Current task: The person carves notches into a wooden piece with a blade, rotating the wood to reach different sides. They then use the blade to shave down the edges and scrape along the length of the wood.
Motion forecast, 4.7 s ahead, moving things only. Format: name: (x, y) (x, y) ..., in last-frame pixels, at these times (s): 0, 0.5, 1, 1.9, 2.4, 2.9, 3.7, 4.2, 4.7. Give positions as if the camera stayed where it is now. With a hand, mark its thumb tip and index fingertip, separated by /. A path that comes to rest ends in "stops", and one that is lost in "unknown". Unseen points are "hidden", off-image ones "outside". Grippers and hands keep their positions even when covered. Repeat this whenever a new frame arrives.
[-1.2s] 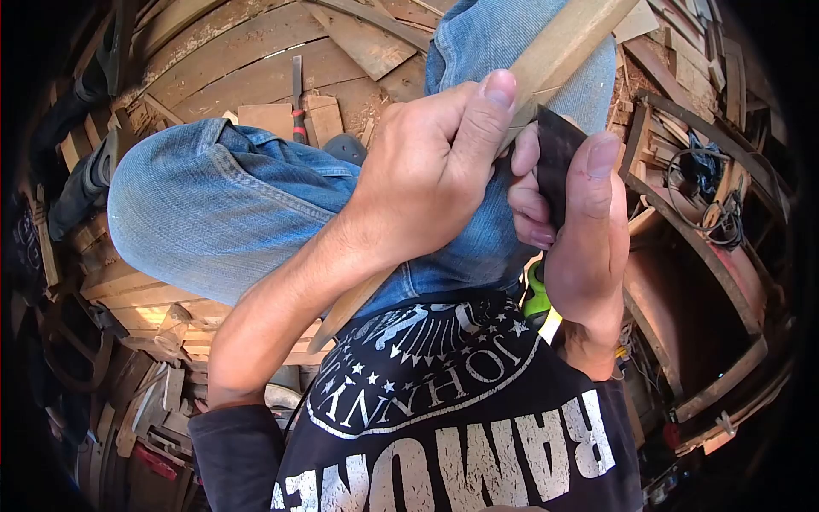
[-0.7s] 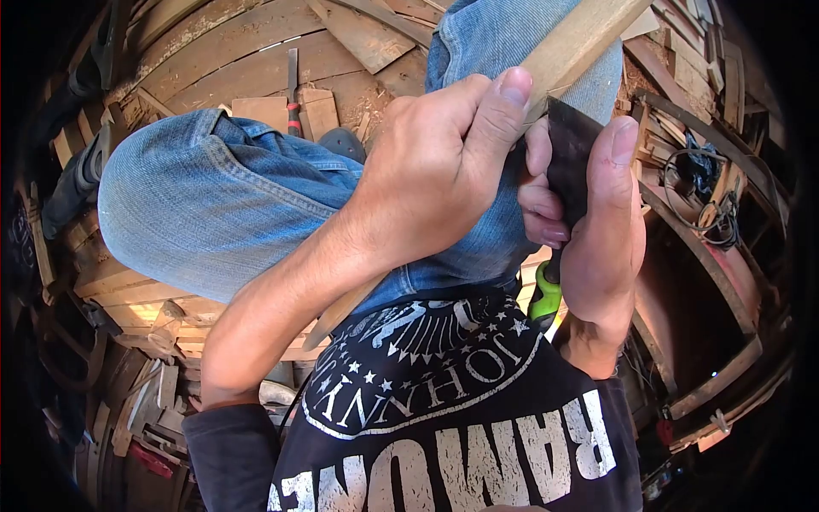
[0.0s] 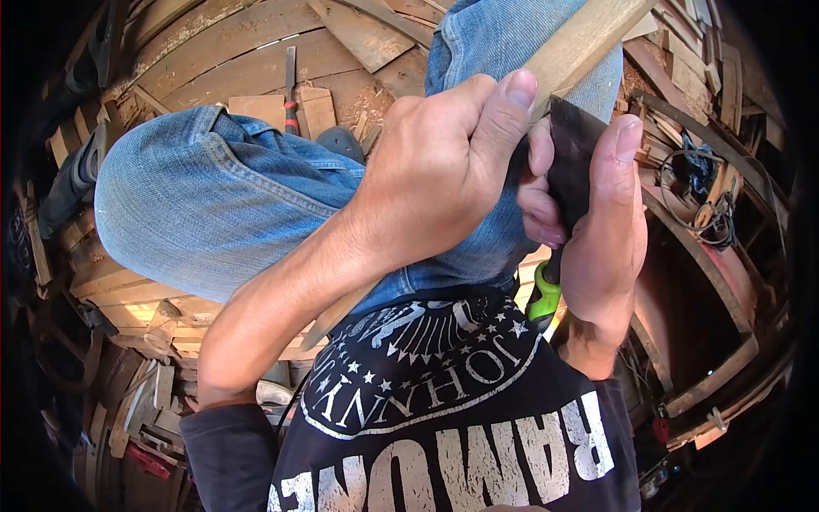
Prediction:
long wooden stick: (544, 79) (546, 81) (544, 86) (547, 90) (536, 103) (538, 102) (542, 96) (547, 91) (549, 92)
wide dark blade with green handle: (572, 179) (572, 185) (569, 185) (559, 198) (595, 216) (640, 166) (598, 198) (571, 193) (575, 196)
left hand: (531, 88)/(516, 157) (535, 86)/(514, 160) (532, 78)/(521, 165) (544, 81)/(500, 165) (515, 66)/(498, 161) (512, 72)/(498, 179) (516, 79)/(501, 163) (531, 90)/(521, 177) (529, 89)/(522, 179)
right hand: (636, 102)/(528, 161) (644, 108)/(533, 166) (625, 108)/(535, 173) (595, 128)/(529, 197) (639, 150)/(553, 198) (521, 125)/(605, 153) (670, 124)/(552, 175) (637, 113)/(529, 180) (643, 111)/(536, 185)

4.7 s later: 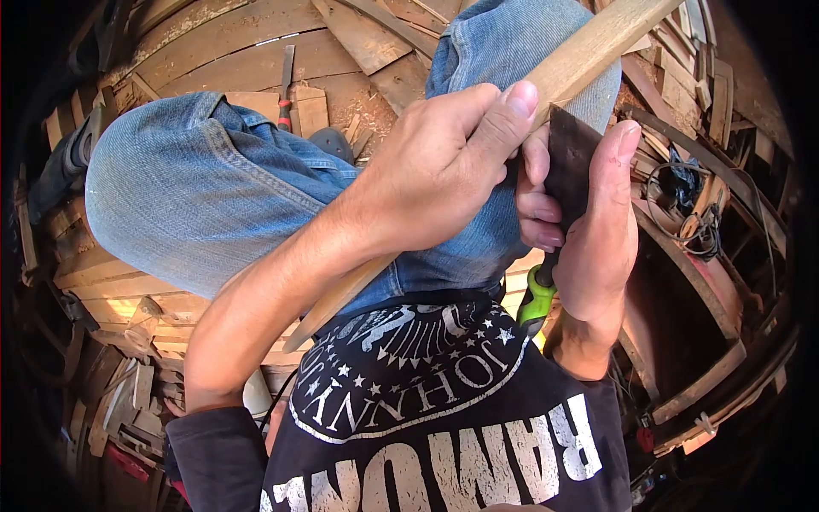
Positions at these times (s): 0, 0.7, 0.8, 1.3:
wide dark blade with green handle: (571, 186) (554, 183) (554, 185) (551, 192)
left hand: (529, 84)/(518, 174) (534, 85)/(502, 162) stops
right hand: (635, 105)/(532, 177) (609, 118)/(527, 185) (609, 120)/(527, 187) (596, 129)/(524, 198)

